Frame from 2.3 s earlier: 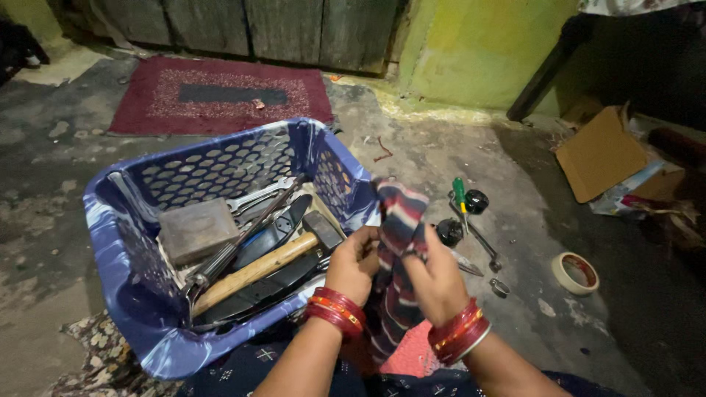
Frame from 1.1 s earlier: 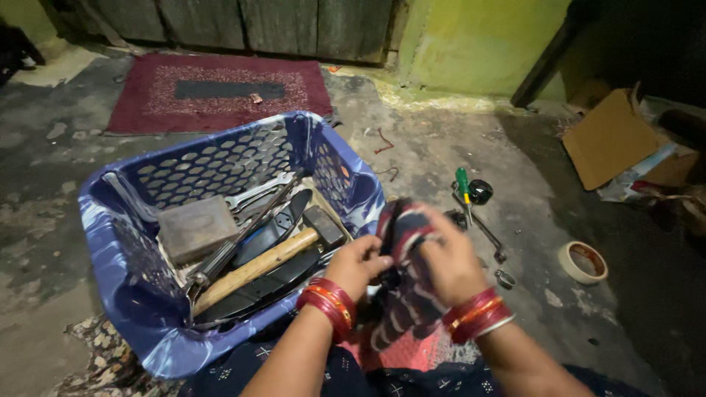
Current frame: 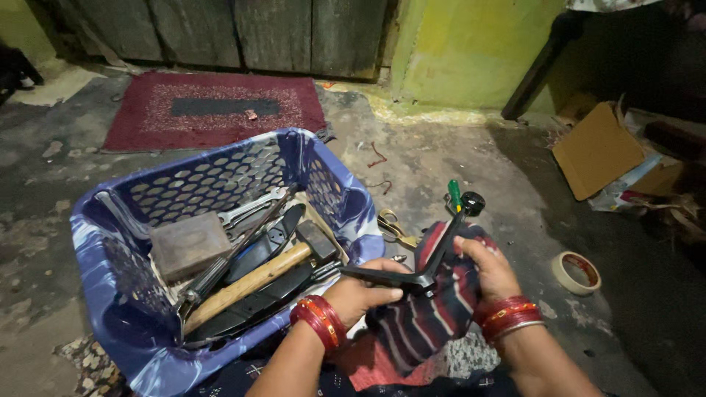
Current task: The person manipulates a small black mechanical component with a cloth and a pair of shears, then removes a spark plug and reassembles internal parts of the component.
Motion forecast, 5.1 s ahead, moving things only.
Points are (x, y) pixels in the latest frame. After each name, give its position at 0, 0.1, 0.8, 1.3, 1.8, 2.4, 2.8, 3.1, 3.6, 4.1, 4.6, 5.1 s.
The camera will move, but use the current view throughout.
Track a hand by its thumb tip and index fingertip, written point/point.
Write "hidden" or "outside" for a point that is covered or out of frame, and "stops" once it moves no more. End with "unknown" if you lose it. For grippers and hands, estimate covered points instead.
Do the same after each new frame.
striped cloth: (430, 303) (433, 299) (445, 297) (417, 270) (377, 249) (420, 290) (452, 284) (428, 300) (432, 315) (455, 279) (419, 258) (428, 328)
black V-shaped plastic stand: (417, 281) (418, 278) (441, 269) (392, 243) (366, 224) (385, 255) (417, 239) (411, 236) (411, 242) (446, 285) (387, 265) (415, 266)
left hand: (398, 296)/(406, 279) (400, 291)/(407, 275) (419, 289)/(422, 279) (387, 248)/(406, 255) (363, 246)/(378, 240) (374, 245)/(396, 262) (401, 268)/(398, 279) (412, 277)/(401, 267) (407, 282)/(403, 280) (424, 304)/(419, 310) (373, 244)/(399, 255) (384, 283)/(395, 277)
right hand: (457, 234)/(455, 237) (458, 238)/(447, 236) (439, 225)/(454, 213) (411, 242)/(406, 224) (393, 289)/(368, 255) (430, 251)/(422, 215) (471, 250)/(473, 225) (423, 249)/(427, 233) (452, 290)/(431, 266) (469, 253)/(449, 217) (421, 286)/(411, 253) (440, 289)/(434, 274)

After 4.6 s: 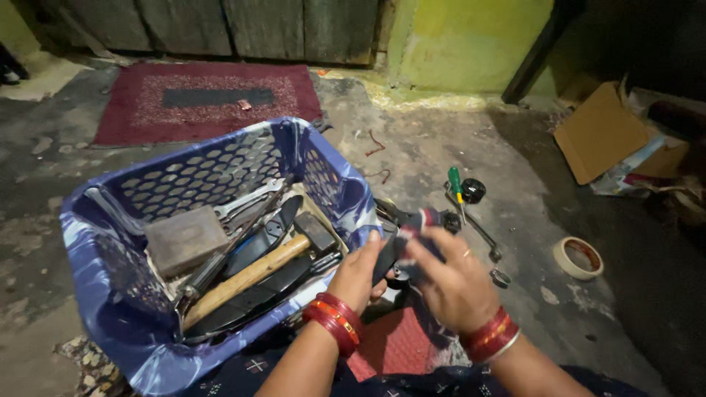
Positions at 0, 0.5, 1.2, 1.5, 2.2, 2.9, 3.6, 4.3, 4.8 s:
striped cloth: (419, 248) (431, 319) (428, 329) (428, 329) (454, 304) (454, 313) (471, 295) (442, 314) (425, 292)
black V-shaped plastic stand: (387, 256) (416, 255) (417, 261) (393, 260) (407, 266) (428, 291) (413, 261) (367, 257) (348, 238)
left hand: (372, 234)/(400, 245) (384, 274)/(396, 268) (349, 244)/(353, 228) (388, 261)/(392, 245) (424, 293)/(411, 262) (446, 317)/(424, 262) (419, 275)/(405, 256) (355, 234)/(359, 225) (324, 229)/(326, 224)
right hand: (422, 276)/(412, 242) (442, 279)/(436, 263) (440, 248)/(440, 252) (424, 279)/(421, 264) (469, 274)/(471, 259) (446, 273)/(448, 263) (492, 255)/(496, 249) (452, 313)/(439, 302) (420, 223)/(409, 215)

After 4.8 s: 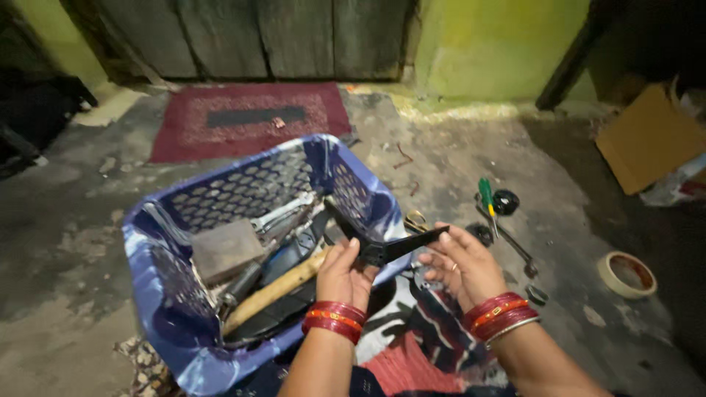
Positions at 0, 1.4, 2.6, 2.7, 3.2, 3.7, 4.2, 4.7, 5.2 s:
striped cloth: (443, 322) (443, 322) (443, 322) (443, 322) (487, 341) (543, 303) (587, 324) (594, 314) (559, 286)
black V-shaped plastic stand: (375, 251) (323, 232) (304, 219) (308, 229) (320, 234) stops
spark plug: (424, 265) (424, 265) (424, 265) (424, 265) (424, 265) (424, 265) (424, 265) (431, 254) (439, 243)
left hand: (352, 243)/(354, 238) (224, 234)/(233, 235) (317, 224)/(321, 221) (346, 237)/(349, 235) (410, 287)/(405, 298) (402, 283)/(396, 282) (432, 286)/(423, 282) (468, 292)/(465, 287) (457, 260)/(456, 249)
right hand: (446, 237)/(435, 228) (319, 253)/(330, 233) (329, 284)/(330, 252) (348, 299)/(346, 268) (506, 351)/(504, 310) (557, 297)/(558, 292) (591, 300)/(585, 289) (577, 288)/(595, 285) (566, 241)/(569, 251)

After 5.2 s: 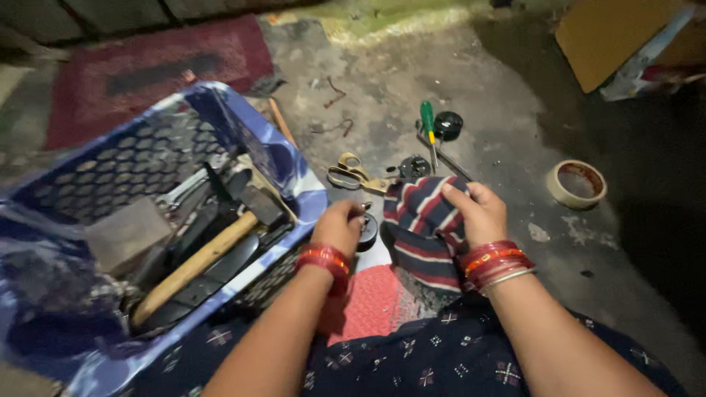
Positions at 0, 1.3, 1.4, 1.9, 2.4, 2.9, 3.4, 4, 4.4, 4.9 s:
striped cloth: (426, 229) (425, 234) (426, 229) (408, 228) (383, 244) (392, 234) (390, 263) (387, 271) (391, 256) (386, 261)
spark plug: (364, 207) (379, 225) (374, 225) (365, 227) (376, 228) (370, 239) (374, 232) (379, 224) (378, 247) (387, 232)
left hand: (360, 220)/(359, 209) (379, 218)/(378, 200) (373, 215)/(374, 198) (340, 209)/(351, 199) (365, 211)/(370, 207) (360, 211)/(366, 199) (374, 222)/(373, 218) (370, 212)/(374, 210) (369, 230)/(369, 207) (363, 206)/(364, 213)
right hand: (447, 187)/(452, 196) (457, 195)/(450, 196) (457, 191)/(449, 192) (434, 195)/(416, 194) (382, 223)/(385, 213) (403, 199)/(395, 187) (390, 211)/(385, 212) (385, 221)/(378, 224) (383, 223)/(384, 210) (385, 228)/(384, 208)

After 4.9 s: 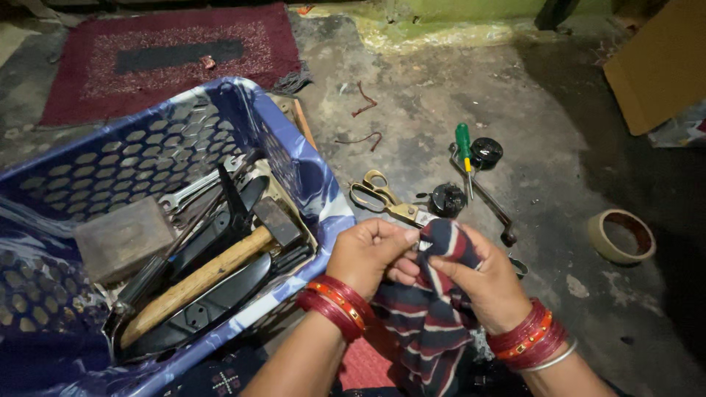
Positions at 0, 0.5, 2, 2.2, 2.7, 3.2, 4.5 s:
striped cloth: (430, 303) (439, 302) (428, 311) (438, 288) (438, 304) (442, 300) (438, 306)
spark plug: (420, 245) (419, 217) (388, 219) (401, 239) (408, 245) (416, 242) (423, 229)
left hand: (410, 234)/(408, 240) (393, 222)/(407, 214) (378, 213)/(377, 213) (415, 246)/(414, 232) (431, 248)/(428, 245) (406, 232)/(412, 242) (418, 232)/(403, 253)
right hand: (435, 263)/(434, 233) (463, 238)/(457, 220) (434, 260)/(432, 239) (454, 244)/(458, 210) (449, 253)/(445, 228) (458, 243)/(459, 217) (445, 251)/(445, 228)

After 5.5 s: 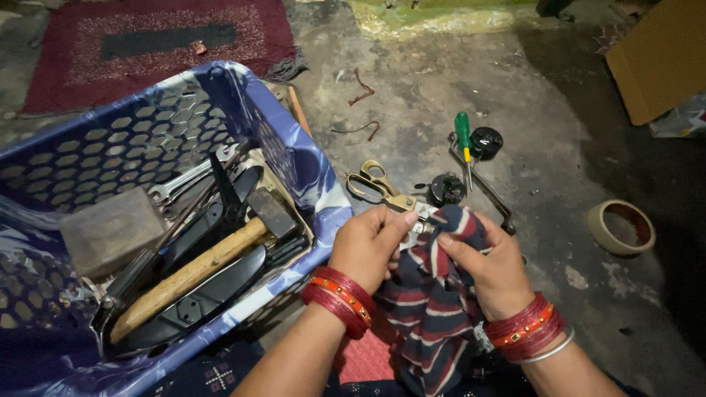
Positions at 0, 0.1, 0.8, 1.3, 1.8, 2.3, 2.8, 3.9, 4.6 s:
spark plug: (425, 218) (426, 222) (424, 221) (423, 222) (412, 228) (415, 226) (414, 224) (409, 243) (293, 223)
left hand: (411, 219)/(397, 244) (414, 221)/(402, 241) (411, 222)/(398, 245) (410, 223)/(397, 244) (420, 224)/(406, 223) (418, 223)/(406, 234) (421, 234)/(414, 221) (415, 252)/(416, 238) (282, 228)/(277, 218)
right hand: (444, 239)/(442, 216) (444, 240)/(442, 217) (444, 238)/(442, 217) (441, 242)/(439, 222) (445, 239)/(442, 218) (444, 241)/(442, 218) (450, 233)/(445, 216) (454, 231)/(443, 224) (467, 238)/(459, 228)

